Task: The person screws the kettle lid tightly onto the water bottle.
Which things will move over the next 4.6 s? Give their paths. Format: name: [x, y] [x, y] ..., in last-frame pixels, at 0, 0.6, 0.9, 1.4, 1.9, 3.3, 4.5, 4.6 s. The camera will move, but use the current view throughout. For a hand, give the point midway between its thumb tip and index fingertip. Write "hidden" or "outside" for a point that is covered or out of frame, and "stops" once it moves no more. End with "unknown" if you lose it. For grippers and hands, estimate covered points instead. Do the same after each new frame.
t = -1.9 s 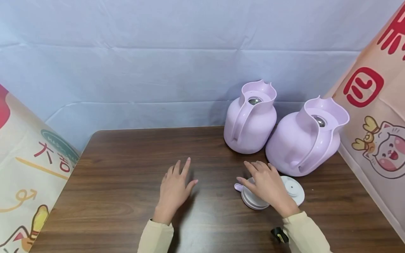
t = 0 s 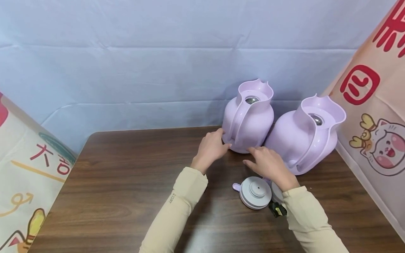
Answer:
purple thermos kettle: [248, 120] [248, 120] [248, 120] [248, 120] [247, 121] [236, 132] [227, 138] [227, 138]
left hand: [232, 138] [238, 138] [239, 138] [239, 137] [237, 139] [225, 153] [222, 167] [221, 168]
right hand: [251, 156] [254, 153] [256, 151] [258, 150] [261, 150] [262, 153] [253, 153] [253, 153]

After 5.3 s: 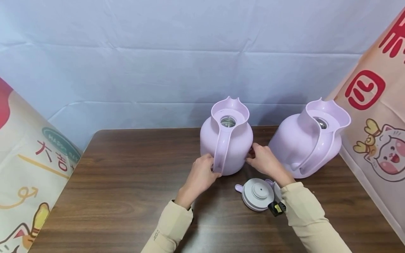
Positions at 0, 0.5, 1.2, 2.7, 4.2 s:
purple thermos kettle: [227, 141] [217, 144] [203, 149] [184, 149] [184, 149]
left hand: [223, 171] [215, 176] [199, 181] [184, 179] [185, 183]
right hand: [252, 156] [245, 159] [232, 164] [214, 162] [247, 181]

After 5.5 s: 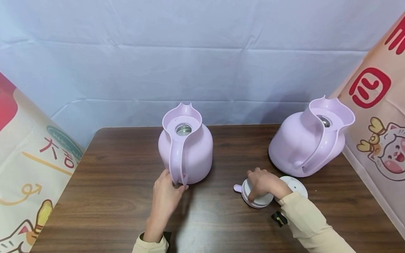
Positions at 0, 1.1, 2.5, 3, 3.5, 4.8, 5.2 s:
purple and white kettle lid: [257, 193] [247, 177] [240, 147] [234, 133] [227, 119] [185, 104] [181, 106]
right hand: [253, 189] [249, 174] [245, 143] [242, 131] [236, 117] [196, 105] [193, 108]

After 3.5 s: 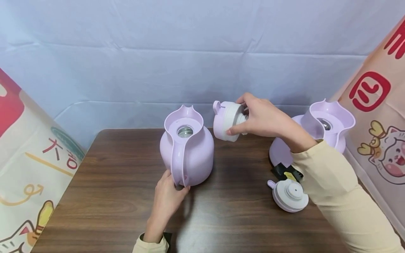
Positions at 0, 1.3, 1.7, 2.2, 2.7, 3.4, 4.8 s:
purple and white kettle lid: [229, 121] [188, 105] [184, 108] [181, 109] [179, 115] [183, 118] [184, 119]
right hand: [237, 119] [198, 107] [195, 110] [192, 111] [189, 116] [194, 120] [196, 115]

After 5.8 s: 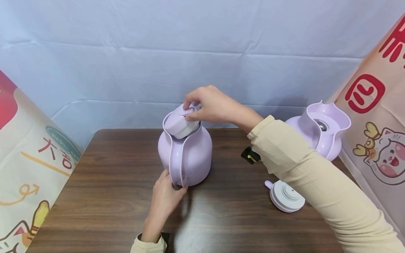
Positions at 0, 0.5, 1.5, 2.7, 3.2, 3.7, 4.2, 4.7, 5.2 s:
right hand: [192, 116] [198, 116] [204, 118] [207, 118] [205, 120] [204, 120] [205, 123] [206, 126] [206, 126]

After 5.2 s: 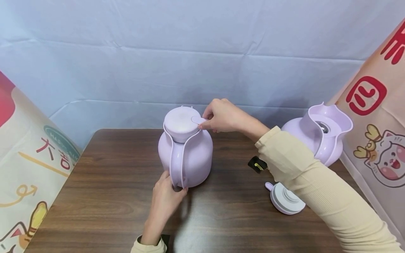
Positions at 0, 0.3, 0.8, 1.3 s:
right hand: [206, 128] [206, 119] [208, 112] [206, 114]

